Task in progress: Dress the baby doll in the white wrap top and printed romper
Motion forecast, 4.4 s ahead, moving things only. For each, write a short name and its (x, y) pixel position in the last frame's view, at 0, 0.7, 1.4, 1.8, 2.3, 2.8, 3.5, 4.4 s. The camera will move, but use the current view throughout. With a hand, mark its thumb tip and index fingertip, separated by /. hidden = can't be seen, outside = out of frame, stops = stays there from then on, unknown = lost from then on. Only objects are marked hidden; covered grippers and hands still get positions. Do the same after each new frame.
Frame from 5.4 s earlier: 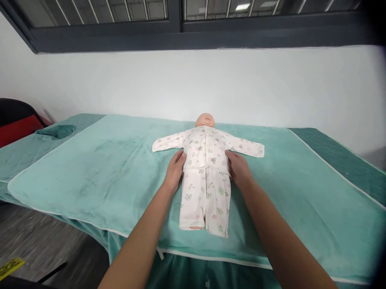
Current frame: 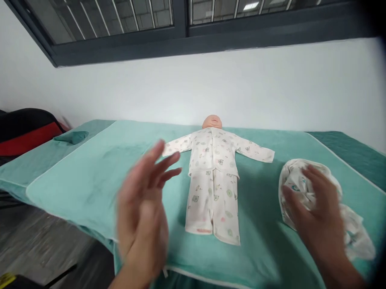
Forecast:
right hand: (283, 188)/(301, 167) (215, 129)/(212, 128) (218, 127)/(218, 127) (217, 130)/(216, 132) (220, 135)/(218, 135) (218, 136)/(219, 135) (217, 137)/(217, 136) (216, 139)/(215, 141)

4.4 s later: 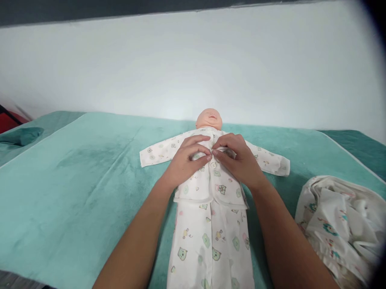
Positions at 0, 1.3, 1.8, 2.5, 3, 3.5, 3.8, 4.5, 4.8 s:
printed button-front baby shirt: (212, 173) (211, 175) (211, 175) (197, 169) (178, 162) (174, 160) (172, 162) (172, 173) (173, 171)
left hand: (211, 156)/(214, 158) (211, 163)/(213, 164) (211, 164)/(210, 164) (197, 142)/(194, 150) (169, 135)/(165, 142) (159, 154)/(165, 144) (155, 154)/(163, 141) (171, 146)/(180, 135) (169, 145)/(175, 136)
right hand: (216, 150)/(216, 152) (213, 164)/(218, 161) (211, 164)/(217, 161) (233, 135)/(235, 155) (245, 144)/(246, 147) (244, 152)/(232, 137) (248, 147)/(237, 136) (239, 146)/(228, 139) (247, 145)/(237, 134)

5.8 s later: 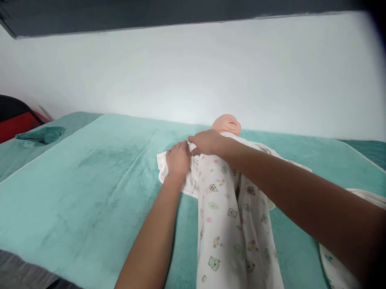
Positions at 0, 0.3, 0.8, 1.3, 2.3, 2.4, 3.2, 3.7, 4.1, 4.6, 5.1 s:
baby doll: (229, 173) (229, 173) (229, 173) (229, 173) (229, 173) (229, 173) (216, 159) (216, 164) (221, 164) stops
printed button-front baby shirt: (189, 178) (194, 176) (195, 177) (191, 172) (272, 184) (272, 183) (265, 178) (271, 181) (270, 192) stops
left hand: (186, 146)/(188, 145) (183, 148)/(185, 145) (190, 151)/(189, 138) (181, 150)/(179, 141) (258, 157)/(257, 154) (254, 157)/(255, 154) (236, 139)/(240, 137) (247, 148)/(249, 144) (205, 143)/(204, 139) (212, 151)/(207, 151) (210, 152)/(204, 157)
right hand: (192, 153)/(194, 146) (205, 144)/(207, 143) (198, 146)/(198, 143) (247, 145)/(238, 138) (269, 150)/(264, 145) (268, 150)/(264, 150) (276, 153)/(272, 154) (299, 158)/(299, 143) (249, 150)/(244, 144) (236, 156)/(237, 152) (244, 152)/(246, 156)

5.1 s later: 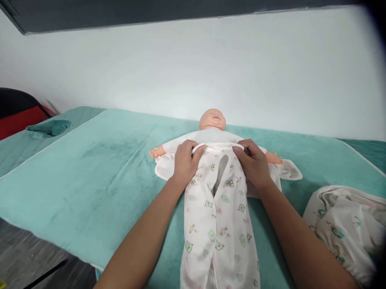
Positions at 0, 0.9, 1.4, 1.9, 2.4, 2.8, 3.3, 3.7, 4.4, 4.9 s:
printed baby pants: (218, 217) (217, 223) (217, 218) (215, 221) (215, 225) (215, 226) (215, 233) (215, 235) (217, 241) outside
left hand: (203, 146)/(197, 151) (197, 167)/(185, 166) (191, 155)/(187, 159) (198, 177)/(196, 162) (195, 184)/(187, 184) (187, 181)/(186, 183) (194, 214)/(186, 206) (200, 265)/(189, 204) (208, 287)/(208, 232) outside
right hand: (235, 148)/(237, 151) (236, 175)/(233, 168) (240, 164)/(247, 168) (234, 183)/(231, 163) (236, 182)/(242, 168) (240, 186)/(240, 189) (237, 220)/(239, 216) (236, 264)/(239, 213) outside/(244, 239) outside

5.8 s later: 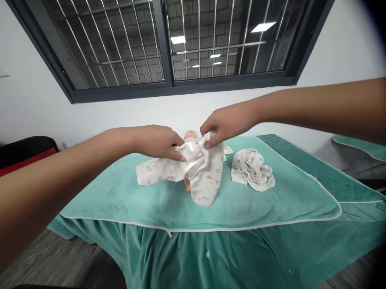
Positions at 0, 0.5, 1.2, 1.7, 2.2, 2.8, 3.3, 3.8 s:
baby doll: (191, 138) (191, 138) (191, 138) (191, 138) (191, 138) (189, 147) (157, 140) (131, 138)
printed baby pants: (190, 165) (209, 174) (188, 160) (178, 150) (164, 180) (172, 188) stops
left hand: (183, 160)/(175, 156) (184, 133)/(184, 128) (172, 126)/(161, 129) (175, 107)/(171, 90) (158, 158)/(156, 157) (186, 149)/(188, 151) (158, 145)/(161, 148) (137, 154)/(136, 155)
right hand: (206, 148)/(213, 141) (206, 129)/(206, 124) (205, 105)/(216, 111) (172, 103)/(175, 111) (160, 147)/(162, 150) (194, 135)/(200, 138) (165, 129)/(170, 134) unknown

